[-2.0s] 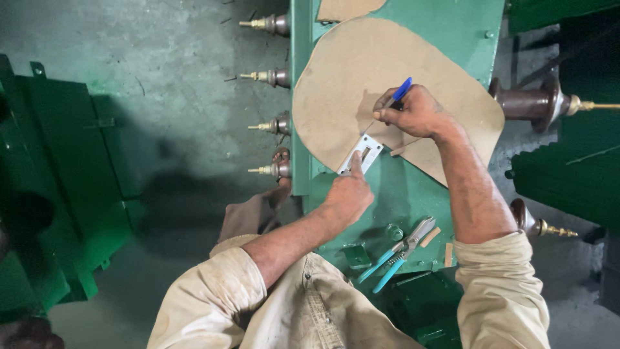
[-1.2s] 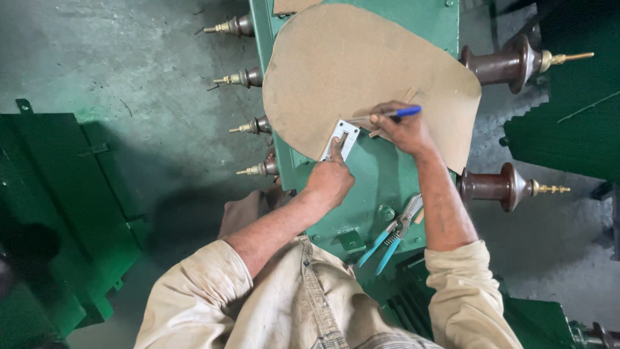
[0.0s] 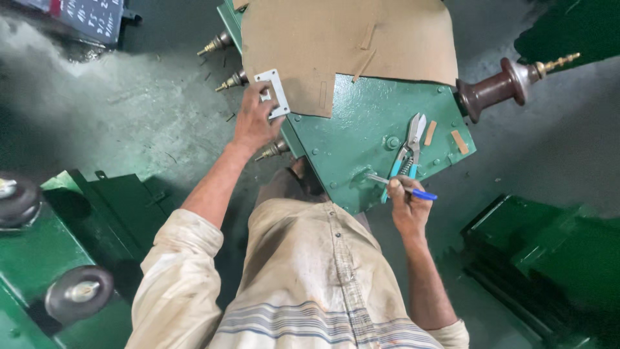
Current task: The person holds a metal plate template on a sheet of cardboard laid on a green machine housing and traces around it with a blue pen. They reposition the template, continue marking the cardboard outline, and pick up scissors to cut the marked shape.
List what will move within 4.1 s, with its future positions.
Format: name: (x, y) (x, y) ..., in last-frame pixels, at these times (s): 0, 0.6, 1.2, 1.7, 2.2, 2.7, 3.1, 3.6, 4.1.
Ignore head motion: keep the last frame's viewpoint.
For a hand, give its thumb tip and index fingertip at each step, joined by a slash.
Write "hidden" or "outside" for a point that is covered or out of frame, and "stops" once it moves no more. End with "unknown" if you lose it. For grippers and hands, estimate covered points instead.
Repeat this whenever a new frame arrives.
white metal plate template with slot: (272, 94) (248, 56) (278, 31) (299, 55) (304, 66) (304, 73) (303, 73) (298, 77) (290, 86)
blue pen: (405, 188) (354, 117) (353, 103) (342, 85) (351, 95) (349, 110) (343, 109) (349, 110) (344, 117)
left hand: (283, 119)/(277, 105) (266, 70)/(254, 61) (286, 64)/(287, 40) (301, 82)/(302, 61) (300, 91)/(310, 75) (301, 99)/(306, 78) (301, 97)/(306, 79) (293, 102)/(298, 86) (285, 110)/(289, 94)
right hand: (395, 182)/(395, 182) (338, 124)/(350, 125) (327, 108)/(346, 116) (318, 83)/(339, 88) (328, 89)/(334, 93) (328, 111)/(335, 111) (326, 113)/(333, 112) (332, 111)/(332, 111) (329, 116)/(328, 117)

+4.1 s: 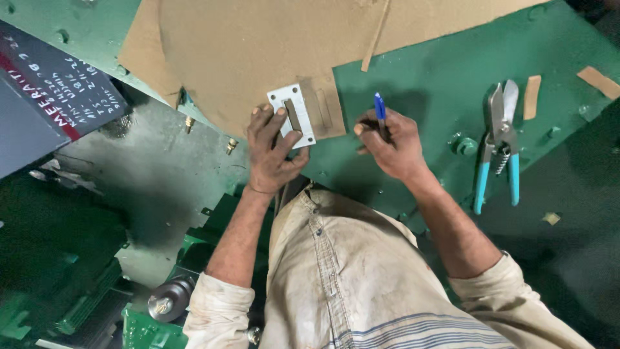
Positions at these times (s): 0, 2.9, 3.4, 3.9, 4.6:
white metal plate template with slot: (292, 116) hidden hidden (315, 128) (314, 132)
blue pen: (381, 114) hidden hidden hidden (360, 129)

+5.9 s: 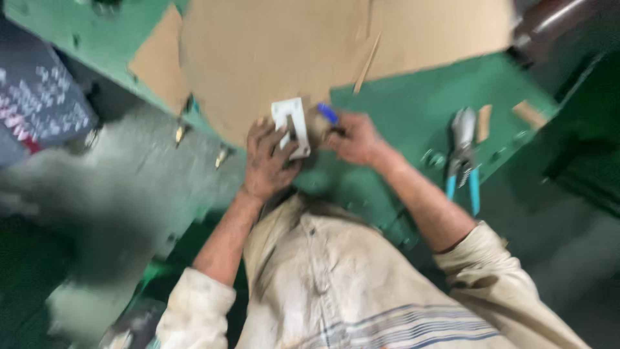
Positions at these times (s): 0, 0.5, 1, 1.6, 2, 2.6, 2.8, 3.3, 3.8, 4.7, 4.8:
white metal plate template with slot: (291, 128) (298, 117) (300, 113) (296, 120) (297, 120) (299, 113) (301, 102) (311, 93) (320, 87) (322, 78) (318, 83)
blue pen: (330, 118) (337, 100) (389, 60) (329, 50) (328, 56) (353, 45) (355, 40) (279, 87) (277, 104) (332, 81) (362, 76)
left hand: (296, 161)/(293, 146) (305, 144)/(300, 132) (308, 144)/(301, 129) (303, 149)/(297, 137) (304, 151)/(297, 137) (303, 146)/(299, 133) (312, 143)/(308, 128) (339, 115)/(321, 98) (353, 111)/(326, 87) (347, 104)/(326, 84) (343, 109)/(323, 88)
right hand: (329, 139)/(323, 127) (333, 112)/(321, 101) (379, 49)/(370, 65) (309, 62)/(311, 58) (308, 69)/(313, 64) (334, 55)/(341, 50) (326, 53)/(336, 46) (267, 98)/(270, 89) (266, 109)/(267, 105) (304, 94)/(317, 82) (331, 78)/(341, 69)

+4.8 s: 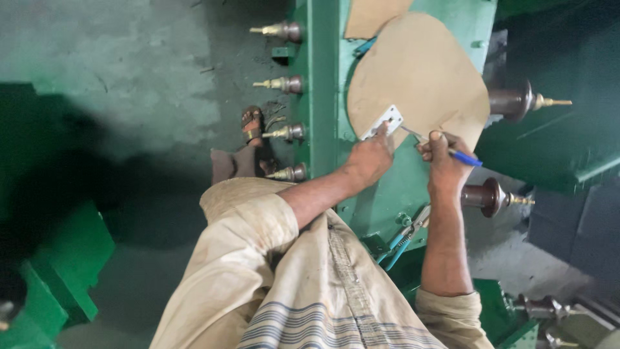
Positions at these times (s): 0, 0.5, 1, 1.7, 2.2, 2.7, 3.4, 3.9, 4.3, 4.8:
blue pen: (446, 149) (405, 163) (399, 155) (397, 144) (406, 141) (400, 128) (403, 137) (407, 150) (403, 152) (394, 159)
left hand: (381, 151)/(380, 128) (368, 141)/(386, 124) (355, 151)/(386, 106) (355, 149)/(384, 106) (355, 149)/(384, 105) (355, 151)/(384, 104) (356, 152)/(384, 107) (354, 148)/(381, 112) stops
right hand: (431, 134)/(433, 134) (397, 153)/(402, 148) (391, 145)/(396, 139) (385, 144)/(384, 141) (391, 138)/(388, 138) (392, 128)/(392, 128) (396, 130)/(399, 124) (397, 139)/(400, 132) (395, 139)/(398, 133) (387, 152)/(387, 147)

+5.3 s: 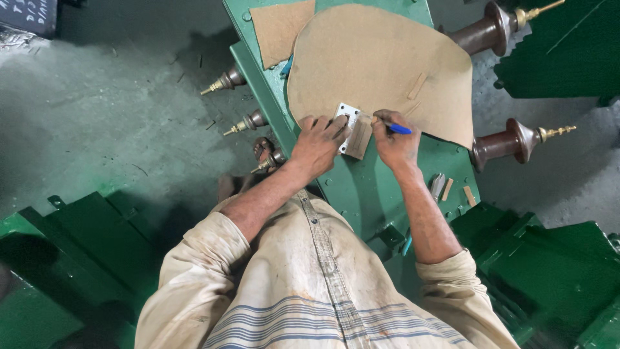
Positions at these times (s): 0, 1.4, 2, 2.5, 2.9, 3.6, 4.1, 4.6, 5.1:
white metal plate template with slot: (345, 127) (343, 130) (343, 128) (347, 128) (347, 128) (348, 129) (346, 129) (343, 140) (348, 131)
blue pen: (389, 125) (362, 117) (372, 95) (383, 119) (380, 105) (382, 98) (374, 123) (349, 114) (381, 169)
right hand: (376, 120)/(379, 115) (359, 115)/(359, 112) (364, 104)/(362, 102) (365, 113)/(366, 109) (362, 102)/(360, 101) (362, 102)/(360, 100) (360, 119)/(357, 113) (349, 112)/(346, 106) (370, 163)/(370, 159)

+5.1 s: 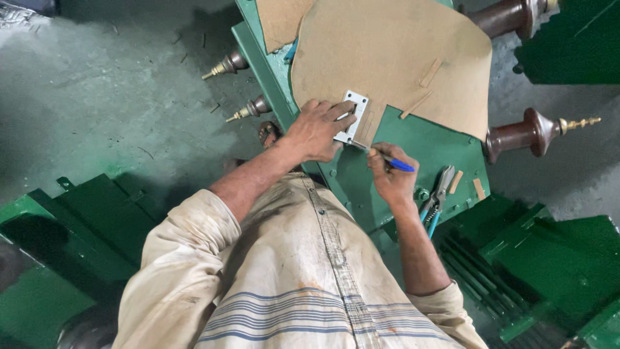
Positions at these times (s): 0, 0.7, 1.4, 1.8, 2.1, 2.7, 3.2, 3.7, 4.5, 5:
blue pen: (386, 158) (360, 139) (359, 141) (384, 141) (359, 139) (366, 153) (336, 157) (362, 135) (358, 128) (424, 203)
left hand: (335, 146)/(353, 118) (324, 136)/(353, 120) (324, 135)/(353, 120) (323, 132)/(351, 119) (325, 129)/(351, 118) (332, 126)/(354, 120) (336, 128)/(354, 121) (332, 131)/(354, 122) (333, 129)/(353, 116) (335, 144)/(371, 102)
right hand: (374, 151)/(374, 147) (353, 139)/(354, 137) (354, 143)/(352, 138) (366, 140)/(363, 136) (355, 142)/(352, 137) (349, 146)/(350, 141) (335, 153)/(335, 146) (349, 138)/(347, 135) (349, 136)/(346, 130) (411, 194)/(415, 187)

